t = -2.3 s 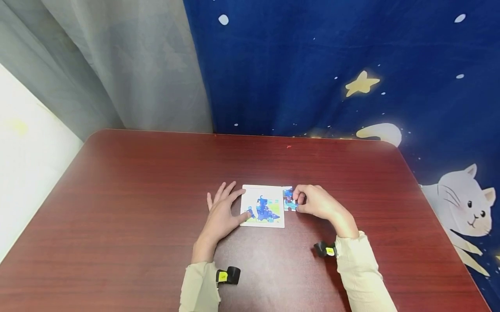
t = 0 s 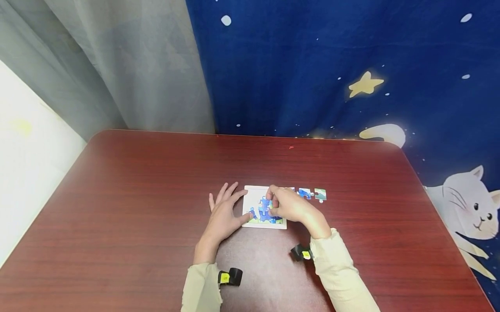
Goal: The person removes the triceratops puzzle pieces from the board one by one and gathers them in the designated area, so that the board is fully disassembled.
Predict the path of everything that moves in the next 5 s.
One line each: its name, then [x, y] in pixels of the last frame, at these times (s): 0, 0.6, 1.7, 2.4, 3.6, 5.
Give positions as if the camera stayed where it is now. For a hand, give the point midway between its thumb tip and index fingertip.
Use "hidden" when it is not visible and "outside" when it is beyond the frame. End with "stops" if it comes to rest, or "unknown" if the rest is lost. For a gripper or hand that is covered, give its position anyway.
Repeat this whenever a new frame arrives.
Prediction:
dark blue jigsaw piece: [266, 205] [266, 205] [265, 204] [266, 204] [307, 200] [309, 206]
right hand: [264, 208] [265, 207] [263, 207] [265, 207] [307, 201] [311, 209]

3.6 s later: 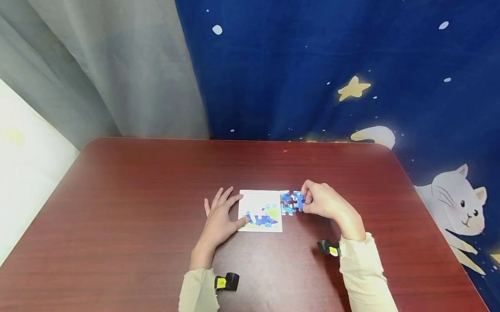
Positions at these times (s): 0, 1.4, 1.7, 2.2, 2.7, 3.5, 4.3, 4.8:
right hand: [301, 203] [305, 211] [303, 211] [304, 211] [304, 211] [302, 208] [270, 212] [270, 212]

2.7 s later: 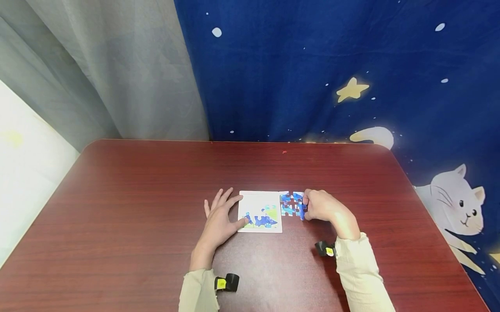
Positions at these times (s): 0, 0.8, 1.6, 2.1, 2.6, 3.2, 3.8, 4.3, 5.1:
right hand: [303, 211] [302, 208] [270, 213] [270, 212] [271, 213] [271, 212] stops

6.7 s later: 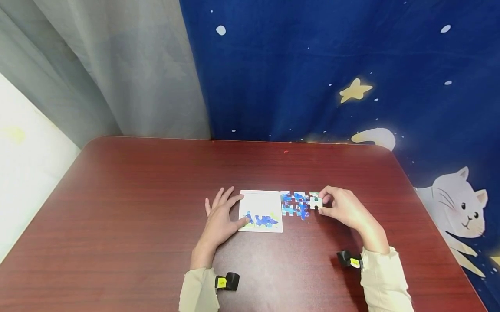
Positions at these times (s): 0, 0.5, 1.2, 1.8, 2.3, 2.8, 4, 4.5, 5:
right hand: [316, 206] [315, 210] [317, 213] [318, 212] [317, 212] [317, 212] [269, 213] [250, 223] [249, 224]

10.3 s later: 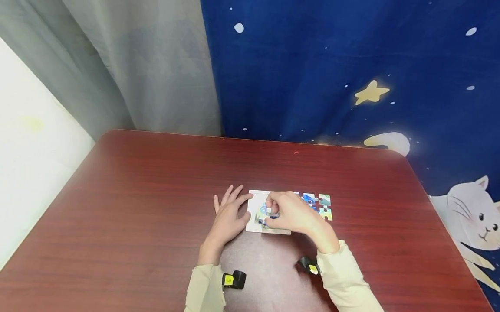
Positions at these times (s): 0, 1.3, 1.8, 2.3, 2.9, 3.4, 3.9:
green and blue corner jigsaw piece: [263, 218] [299, 219] [300, 223] [298, 225] stops
right hand: [264, 216] [301, 222] [302, 225] [300, 228] stops

